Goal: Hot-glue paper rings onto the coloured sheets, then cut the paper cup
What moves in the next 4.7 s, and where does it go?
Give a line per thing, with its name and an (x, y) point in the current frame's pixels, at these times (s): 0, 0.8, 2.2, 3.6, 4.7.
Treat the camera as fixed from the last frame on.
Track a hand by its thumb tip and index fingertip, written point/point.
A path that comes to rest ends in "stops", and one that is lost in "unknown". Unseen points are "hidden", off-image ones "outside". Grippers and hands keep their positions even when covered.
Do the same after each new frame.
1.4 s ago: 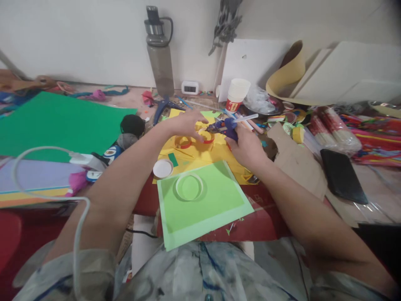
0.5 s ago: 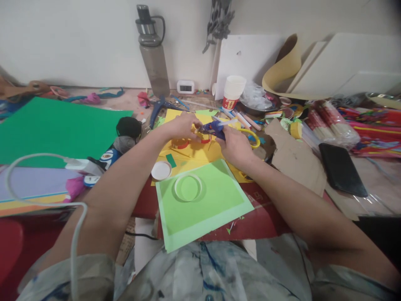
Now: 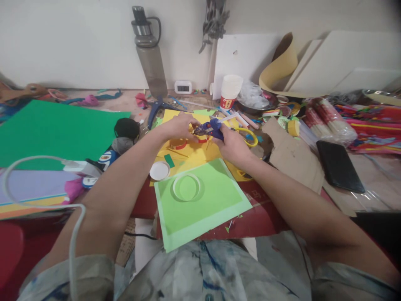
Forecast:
left hand: (197, 141)/(199, 130) (195, 140)/(201, 126) (191, 131)/(191, 132) (192, 132)/(191, 133) unknown

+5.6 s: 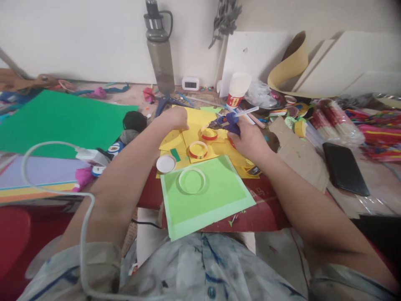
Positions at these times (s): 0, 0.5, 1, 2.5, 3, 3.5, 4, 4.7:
blue hot glue gun: (227, 122) (227, 125) (225, 125) (222, 125) (218, 127) (219, 126) (219, 125) (222, 123)
left hand: (186, 131)/(183, 128) (206, 133)/(211, 119) (207, 137)/(207, 131) (204, 137)/(206, 124) stops
right hand: (229, 134)/(230, 124) (230, 136)/(231, 125) (229, 136)/(229, 127) (225, 135)/(224, 129) (222, 135)/(222, 130) (223, 135)/(222, 129) (223, 134)/(222, 128) (226, 134)/(225, 128)

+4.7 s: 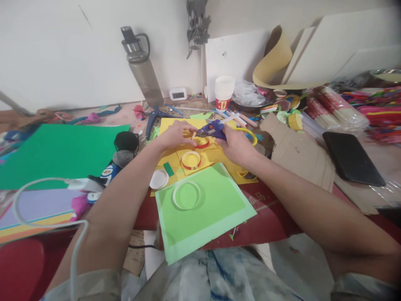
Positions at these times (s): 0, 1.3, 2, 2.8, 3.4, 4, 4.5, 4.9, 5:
blue hot glue gun: (212, 130) (216, 125) (213, 128) (204, 130) (205, 128) (208, 130) (204, 128) (207, 128) (210, 125)
left hand: (197, 146)/(196, 134) (191, 149)/(183, 136) (191, 142)/(191, 132) stops
right hand: (218, 140)/(217, 133) (221, 137)/(221, 128) (217, 138)/(217, 129) (208, 139)/(207, 131) (209, 137)/(208, 129) (213, 138)/(210, 134) (208, 137)/(207, 132) (213, 136)/(211, 133) (215, 134)/(214, 131)

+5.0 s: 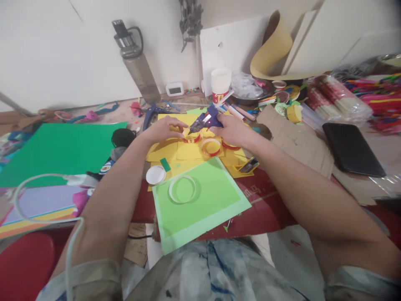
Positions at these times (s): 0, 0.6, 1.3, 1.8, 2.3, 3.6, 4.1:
left hand: (186, 136)/(187, 128) (181, 139)/(188, 117) (185, 143)/(191, 120) (184, 141)/(188, 124) (193, 137)/(193, 126) stops

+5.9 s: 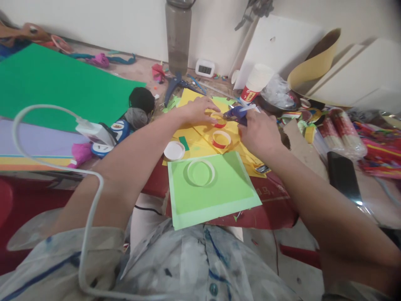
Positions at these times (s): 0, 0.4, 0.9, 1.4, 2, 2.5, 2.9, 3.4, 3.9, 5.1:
blue hot glue gun: (238, 114) (241, 110) (239, 114) (246, 107) (256, 110) (258, 106) (258, 104) (249, 108) (246, 111) (246, 112)
yellow paper piece with glued rings: (216, 132) (221, 131) (221, 132) (221, 133) (216, 130) (219, 129) (220, 117) (218, 99) (215, 113) (226, 113)
red and yellow paper ring: (217, 120) (218, 121) (218, 120) (216, 121) (206, 121) (209, 120) (208, 105) (206, 91) (204, 102) (218, 97)
left hand: (215, 124)/(220, 114) (218, 126)/(220, 111) (220, 130)/(221, 117) (214, 129)/(217, 108) (200, 122)/(202, 113) (197, 115)/(198, 114) (205, 94)/(203, 92) (198, 83)/(195, 85) (195, 100)/(201, 95) (214, 90)/(223, 83)
right hand: (240, 123)/(241, 115) (242, 121)/(245, 113) (240, 123)/(242, 115) (242, 120)/(248, 113) (250, 119)/(250, 113) (250, 118)/(248, 111) (252, 116)/(250, 105) (245, 120)/(244, 110) stops

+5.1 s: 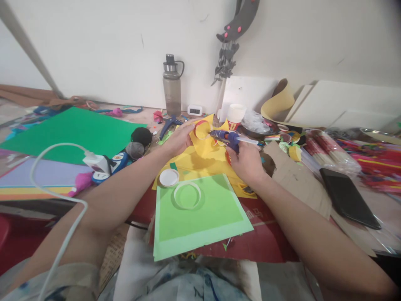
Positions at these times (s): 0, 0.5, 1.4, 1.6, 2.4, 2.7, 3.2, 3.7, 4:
left hand: (198, 125)/(205, 119) (199, 123)/(206, 119) (203, 124)/(213, 127) (202, 123)/(211, 127) (198, 119)/(209, 123) (201, 121)/(214, 127) (190, 117)/(207, 120) (194, 118)/(209, 122) (194, 119)/(210, 123)

